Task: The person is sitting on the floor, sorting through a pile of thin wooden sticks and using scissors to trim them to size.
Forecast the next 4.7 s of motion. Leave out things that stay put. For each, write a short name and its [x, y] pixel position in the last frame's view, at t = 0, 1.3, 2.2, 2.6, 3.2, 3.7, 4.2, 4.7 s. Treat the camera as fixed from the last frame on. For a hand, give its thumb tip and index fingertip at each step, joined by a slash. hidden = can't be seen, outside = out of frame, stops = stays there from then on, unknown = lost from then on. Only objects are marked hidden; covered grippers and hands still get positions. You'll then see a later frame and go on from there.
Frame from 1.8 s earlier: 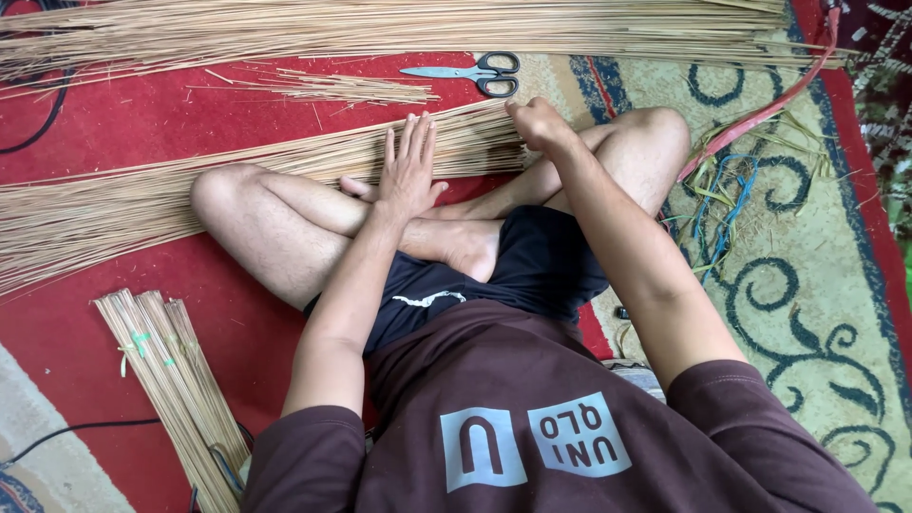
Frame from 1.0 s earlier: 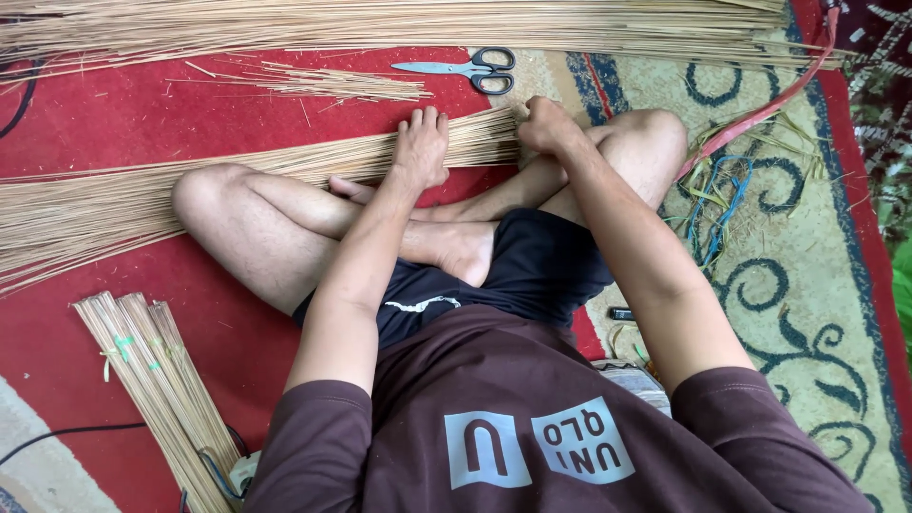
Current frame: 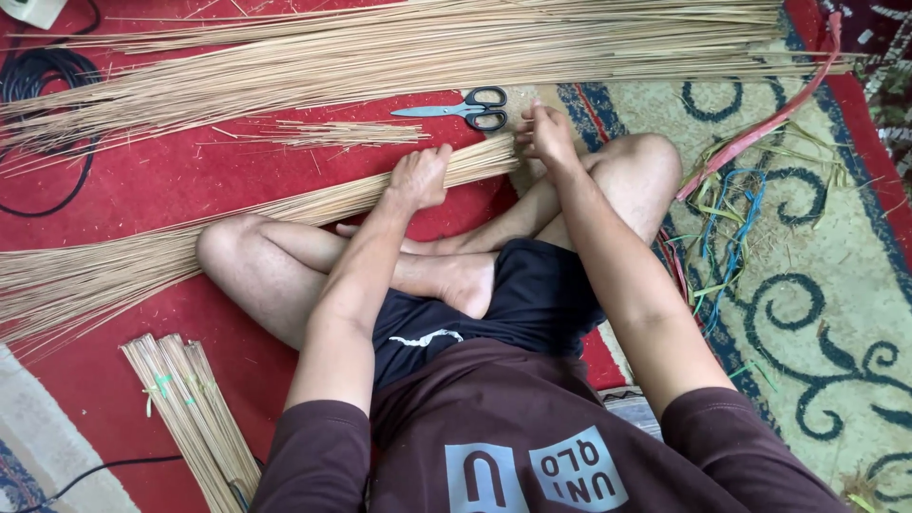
left hand: [436, 189]/[438, 161] [435, 184]/[445, 169] [442, 176]/[449, 152] [445, 193]/[452, 161] [446, 199]/[447, 167] [451, 205]/[443, 177] [455, 191]/[445, 156] [457, 178]/[439, 145]
right hand: [537, 102]/[525, 118] [530, 99]/[494, 114] [529, 123]/[526, 129] [490, 125]/[499, 129] [494, 181]/[489, 159] [501, 203]/[497, 148] [504, 171]/[513, 136] [524, 167]/[526, 152]

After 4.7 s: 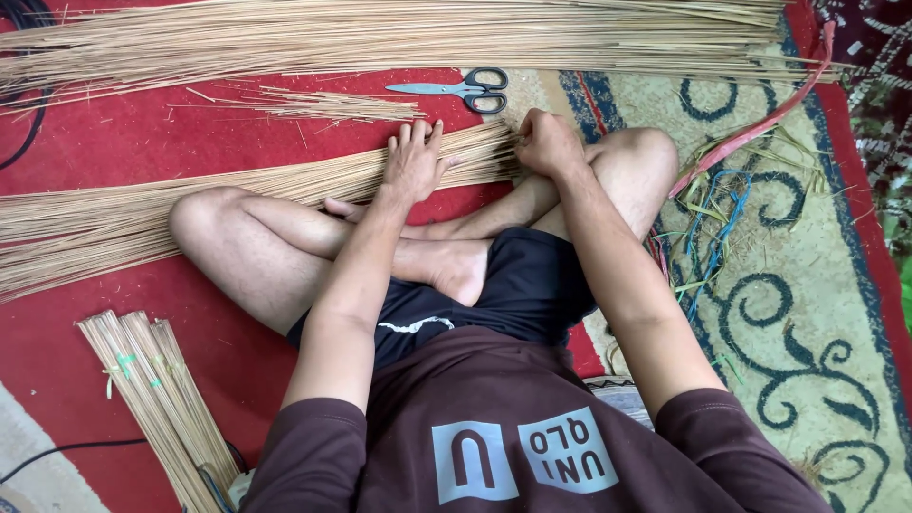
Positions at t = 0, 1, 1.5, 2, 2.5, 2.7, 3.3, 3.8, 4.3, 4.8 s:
right hand: [523, 153]/[527, 138] [499, 168]/[502, 161] [501, 163]/[506, 164] [501, 164]/[502, 167] [505, 166]/[505, 169] [503, 165]/[504, 170] [524, 157]/[525, 160] [529, 154]/[523, 152] [527, 157]/[515, 159] [521, 153]/[515, 148]

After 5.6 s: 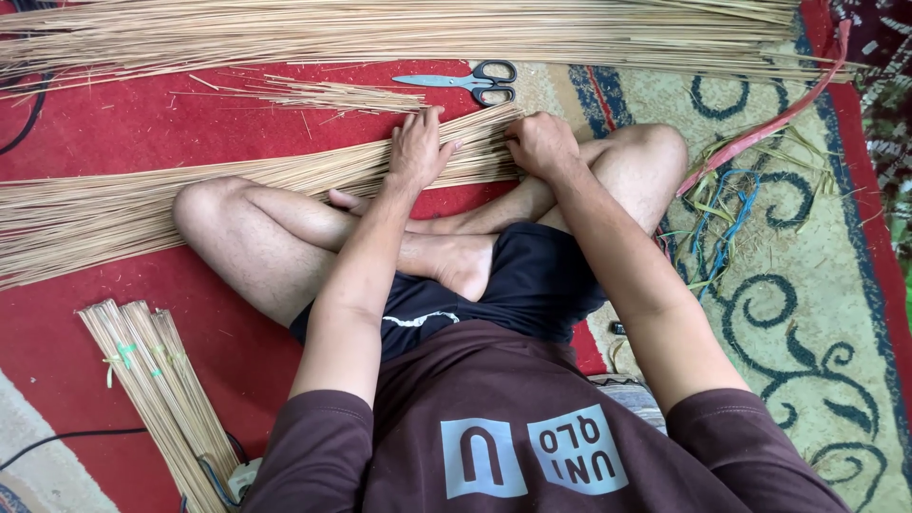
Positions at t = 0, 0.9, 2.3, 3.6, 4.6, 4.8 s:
long bundle of thin wooden sticks: [305, 172] [305, 172] [303, 172] [300, 173] [287, 179] [288, 183]
left hand: [454, 145]/[440, 112] [456, 145]/[441, 113] [453, 140]/[440, 115] [461, 184]/[445, 123] [411, 203]/[425, 138] [413, 198]/[423, 152]
right hand: [514, 144]/[512, 139] [519, 140]/[524, 140] [519, 147]/[513, 146] [534, 86]/[541, 90] [489, 198]/[481, 140] [494, 186]/[482, 148]

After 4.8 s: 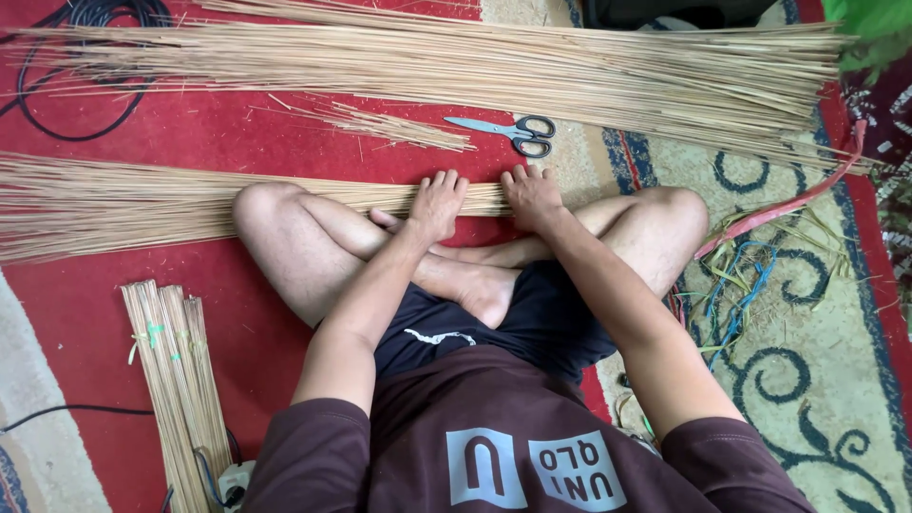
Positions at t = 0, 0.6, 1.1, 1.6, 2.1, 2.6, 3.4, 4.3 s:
left hand: [444, 223]/[459, 181] [445, 211]/[461, 185] [446, 210]/[458, 186] [448, 208]/[452, 185] [452, 205]/[455, 183] [450, 209]/[458, 184] [451, 210]/[457, 181] [457, 220]/[466, 174]
right hand: [521, 219]/[515, 183] [521, 211]/[514, 189] [519, 199]/[513, 183] [552, 144]/[578, 129] [630, 130]/[586, 143] [561, 135]/[521, 155] [526, 193]/[526, 188] [533, 226]/[524, 171]

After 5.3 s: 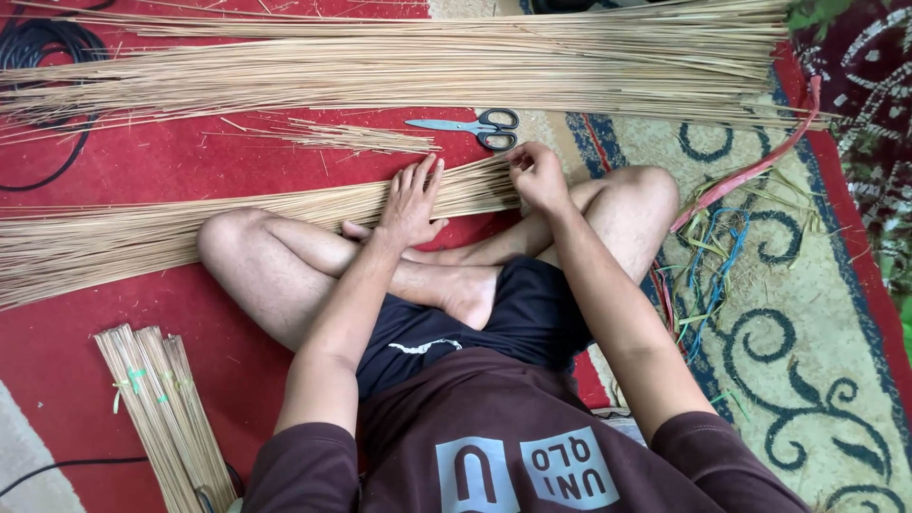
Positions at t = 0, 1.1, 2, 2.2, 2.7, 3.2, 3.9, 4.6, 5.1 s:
left hand: [443, 224]/[438, 163] [440, 192]/[426, 161] [434, 212]/[426, 159] stops
right hand: [514, 171]/[507, 160] [537, 151]/[527, 139] [521, 147]/[528, 162] [522, 142]/[524, 158] [523, 138]/[520, 149] [518, 138]/[513, 149] [523, 136]/[517, 149] [526, 137]/[519, 146] [518, 152]/[513, 151]

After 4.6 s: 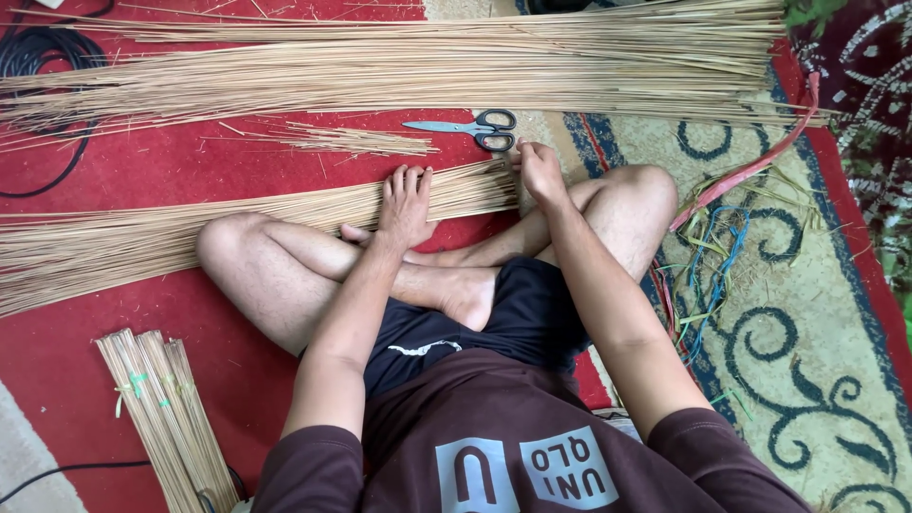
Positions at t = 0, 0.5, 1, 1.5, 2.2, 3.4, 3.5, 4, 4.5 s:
right hand: [525, 140]/[518, 149] [517, 155]/[512, 154] [513, 165]/[504, 163] [505, 170]/[501, 164] [503, 170]/[499, 163] [506, 144]/[507, 139] [497, 154]/[497, 148] [490, 168]/[491, 164] [502, 169]/[503, 171]

